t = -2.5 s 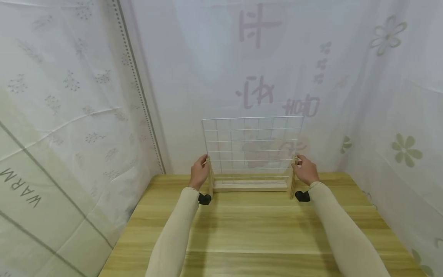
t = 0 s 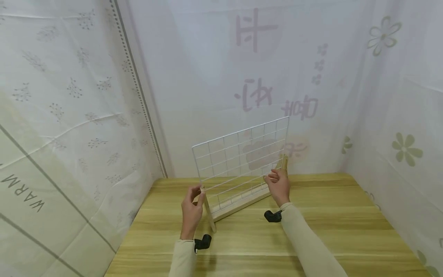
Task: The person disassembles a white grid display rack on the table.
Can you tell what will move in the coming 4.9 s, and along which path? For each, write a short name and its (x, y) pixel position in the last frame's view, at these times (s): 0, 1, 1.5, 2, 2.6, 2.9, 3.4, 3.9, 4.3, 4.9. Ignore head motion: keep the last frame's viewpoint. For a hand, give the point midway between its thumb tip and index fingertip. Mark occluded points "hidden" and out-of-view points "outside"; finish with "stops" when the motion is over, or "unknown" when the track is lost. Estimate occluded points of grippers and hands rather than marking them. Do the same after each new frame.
white wire grid panel: (243, 166) (242, 167) (242, 167) (243, 167) (245, 163) (242, 164) (243, 156) (242, 144) (252, 129) (266, 130)
right hand: (264, 173) (252, 176) (251, 177) (251, 176) (251, 175) (250, 175) (252, 168) (254, 154) (260, 143) (273, 145)

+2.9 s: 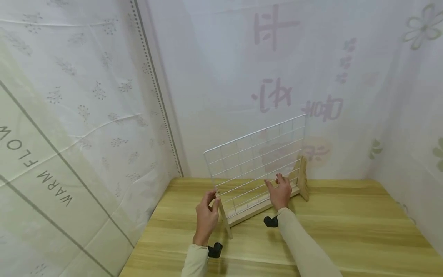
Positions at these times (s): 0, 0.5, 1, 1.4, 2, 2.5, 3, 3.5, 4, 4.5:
white wire grid panel: (258, 166) (259, 158) (258, 146) (270, 131) (284, 132) (301, 156) (314, 173) (316, 186) (320, 191) (319, 197)
wooden rack base: (262, 205) (263, 205) (263, 205) (263, 205) (263, 206) (263, 206) (260, 209) (257, 210) (254, 213) (249, 212)
left hand: (215, 195) (217, 196) (218, 195) (218, 195) (219, 195) (219, 199) (220, 205) (219, 214) (219, 223) (221, 230)
right hand: (266, 178) (269, 170) (271, 157) (277, 145) (291, 148) (308, 174) (318, 190) (324, 206) (327, 214) (330, 222)

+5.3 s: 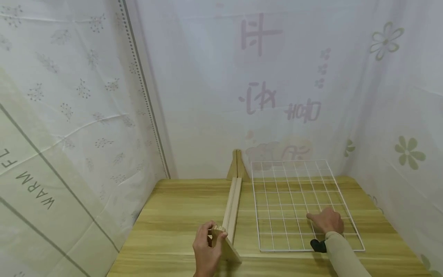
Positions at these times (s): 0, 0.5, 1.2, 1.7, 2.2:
white wire grid panel: (302, 202) (302, 205) (304, 211) stops
left hand: (217, 230) (217, 230) (225, 230) (229, 228) (231, 228)

